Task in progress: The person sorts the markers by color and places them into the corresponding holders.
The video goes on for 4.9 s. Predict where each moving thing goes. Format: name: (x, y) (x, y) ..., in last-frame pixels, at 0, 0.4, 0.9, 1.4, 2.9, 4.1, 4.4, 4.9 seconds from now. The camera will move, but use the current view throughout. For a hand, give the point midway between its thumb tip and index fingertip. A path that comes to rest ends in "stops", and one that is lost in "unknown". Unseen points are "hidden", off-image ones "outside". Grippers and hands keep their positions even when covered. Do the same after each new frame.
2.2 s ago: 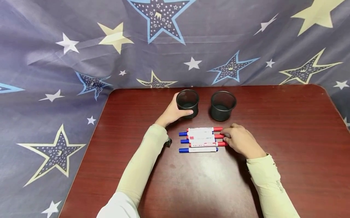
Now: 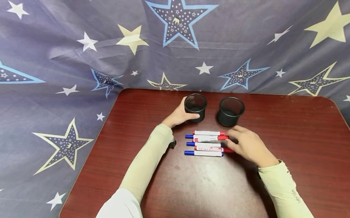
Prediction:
red-capped white marker: (211, 139) (215, 137) (228, 134) (227, 124) (207, 98) (191, 101) stops
right hand: (221, 138) (222, 135) (226, 129) (226, 119) (205, 90) (185, 94) stops

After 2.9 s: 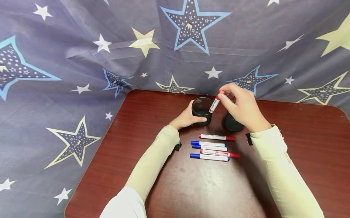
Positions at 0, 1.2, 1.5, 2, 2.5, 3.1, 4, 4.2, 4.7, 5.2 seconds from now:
red-capped white marker: (216, 102) (199, 104) stops
right hand: (214, 94) (194, 96) (192, 98) (194, 98) (193, 97) (194, 95) (215, 111) (221, 120) (230, 135) (228, 148)

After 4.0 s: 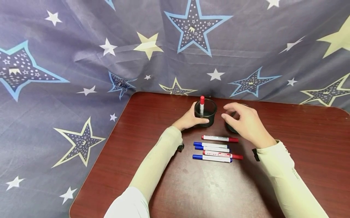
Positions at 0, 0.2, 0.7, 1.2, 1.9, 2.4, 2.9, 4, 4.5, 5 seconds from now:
red-capped white marker: (220, 139) (220, 139) (220, 139) (220, 139) (220, 139) (220, 139) (219, 139) (219, 135) (223, 132) (229, 130)
right hand: (218, 111) (223, 121) (233, 135) (231, 149) (231, 155) (232, 138) (231, 141) (229, 137) (230, 130) (231, 127)

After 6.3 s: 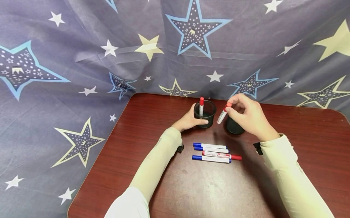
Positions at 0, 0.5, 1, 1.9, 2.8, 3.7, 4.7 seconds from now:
red-capped white marker: (224, 113) (221, 108) (218, 103) (209, 106) stops
right hand: (222, 107) (219, 101) (216, 95) (205, 98) (203, 101) (203, 101) (215, 127)

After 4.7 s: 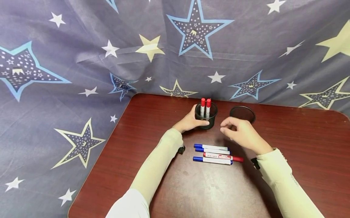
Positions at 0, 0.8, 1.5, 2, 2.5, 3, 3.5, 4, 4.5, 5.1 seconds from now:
red-capped marker with red print: (223, 157) (223, 157) (224, 157) (225, 156) (229, 153) (232, 146) (228, 135) (226, 132) (227, 117) (219, 101)
right hand: (216, 128) (231, 160) (235, 161) (236, 158) (237, 152) (234, 142) (234, 131) (229, 127) (225, 108) (218, 93)

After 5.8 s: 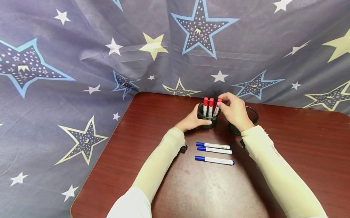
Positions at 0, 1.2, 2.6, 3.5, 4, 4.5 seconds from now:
right hand: (214, 101) (212, 102) (219, 103) (248, 114) (240, 116) (239, 116)

